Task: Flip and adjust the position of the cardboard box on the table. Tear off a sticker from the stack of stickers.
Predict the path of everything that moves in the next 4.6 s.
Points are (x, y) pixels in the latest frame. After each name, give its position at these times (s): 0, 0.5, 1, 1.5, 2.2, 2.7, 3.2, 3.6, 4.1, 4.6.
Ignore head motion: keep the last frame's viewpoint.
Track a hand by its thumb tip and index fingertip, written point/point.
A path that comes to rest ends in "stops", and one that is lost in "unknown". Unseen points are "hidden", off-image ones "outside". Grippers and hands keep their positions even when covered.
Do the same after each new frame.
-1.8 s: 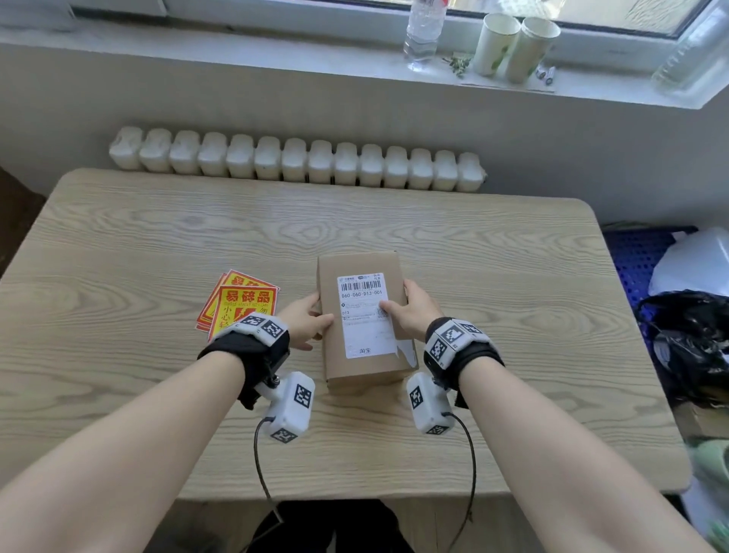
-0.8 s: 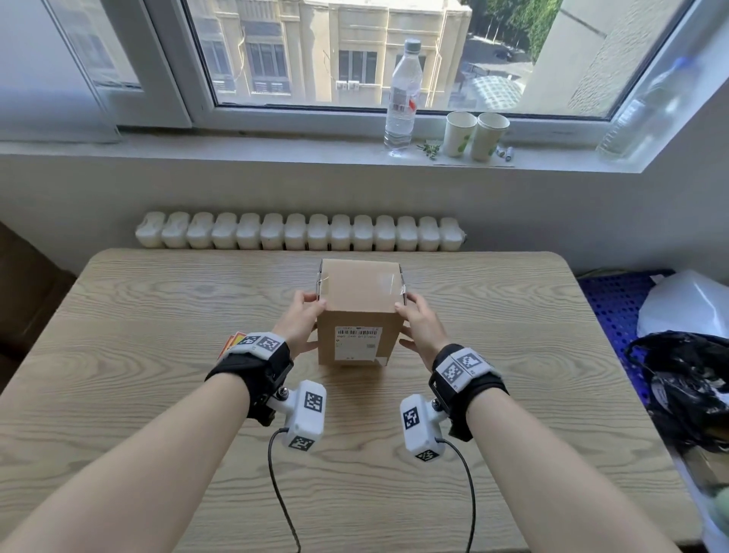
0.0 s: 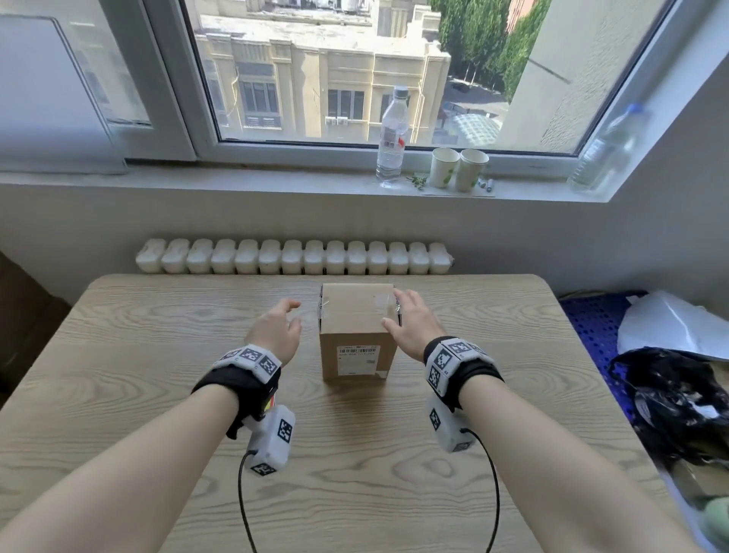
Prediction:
yellow and red fragile sticker: (241, 384) (241, 384) (241, 384) (244, 391) (244, 389) (244, 368) (246, 365) (243, 366) (246, 366) (248, 349)
left hand: (298, 315)/(297, 301) (213, 353)/(228, 335) (188, 419)/(209, 401) (202, 423)/(217, 415) (205, 423)/(209, 416) (234, 359)/(232, 371) (237, 337)/(236, 349) (230, 329)/(231, 342) (237, 332)/(234, 344) (225, 340)/(222, 350)
right hand: (384, 317)/(396, 289) (275, 346)/(282, 316) (230, 416)/(239, 389) (232, 425)/(234, 388) (234, 406)/(240, 404) (245, 361)/(248, 356) (247, 352)/(233, 342) (232, 351)/(230, 337) (241, 336)/(235, 341) (255, 328)/(247, 340)

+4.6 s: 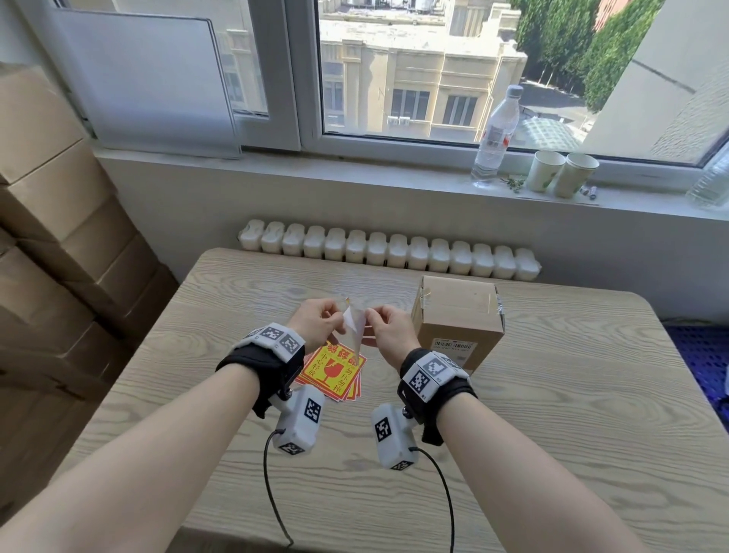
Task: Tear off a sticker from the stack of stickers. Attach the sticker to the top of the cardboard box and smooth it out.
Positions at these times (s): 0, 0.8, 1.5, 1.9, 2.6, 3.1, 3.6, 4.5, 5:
yellow and red fragile sticker: (359, 328) (353, 332) (356, 312) (368, 306) (367, 324) (355, 297) (388, 282) (457, 295) (460, 299)
white sticker backing paper: (352, 325) (346, 327) (319, 320) (316, 340) (340, 389) stops
left hand: (340, 317)/(341, 325) (340, 316)/(339, 322) (286, 339)/(286, 336) (284, 357)/(284, 352) (303, 366)/(298, 369) (347, 285)/(342, 298) (364, 269)/(359, 273) (431, 291)/(427, 292) (439, 297)/(420, 287)
right hand: (365, 309)/(359, 319) (356, 312)/(353, 317) (385, 299)/(378, 305) (389, 291)/(383, 296) (376, 315)/(370, 320) (357, 307)/(354, 310) (407, 287)/(420, 286) (484, 282)/(486, 294) (485, 294)/(490, 307)

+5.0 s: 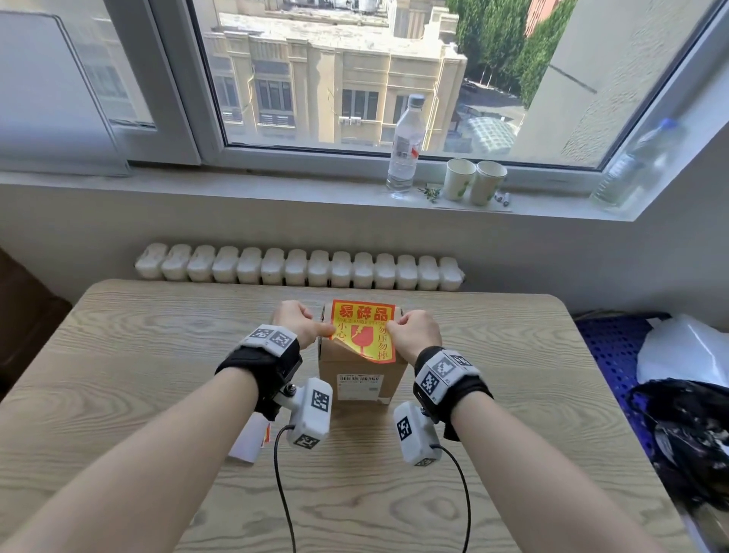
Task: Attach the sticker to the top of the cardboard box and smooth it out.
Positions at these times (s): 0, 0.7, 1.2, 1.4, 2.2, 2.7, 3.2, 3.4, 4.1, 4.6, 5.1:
left hand: (338, 330)/(314, 322) (339, 327)/(315, 321) (341, 330)/(325, 324) (341, 312)/(340, 310) (356, 348)/(346, 305) (349, 351)/(343, 305) (347, 335)/(341, 298) (354, 332)/(346, 301) (355, 330)/(350, 296) (346, 323)/(348, 292) (348, 350)/(347, 313)
right hand: (390, 321)/(394, 336) (389, 320)/(392, 333) (387, 317)/(398, 327) (383, 313)/(388, 314) (373, 336)/(381, 306) (356, 355)/(365, 312) (363, 331)/(368, 298) (356, 333)/(358, 302) (368, 323)/(373, 295) (381, 319)/(383, 296) (361, 353)/(372, 316)

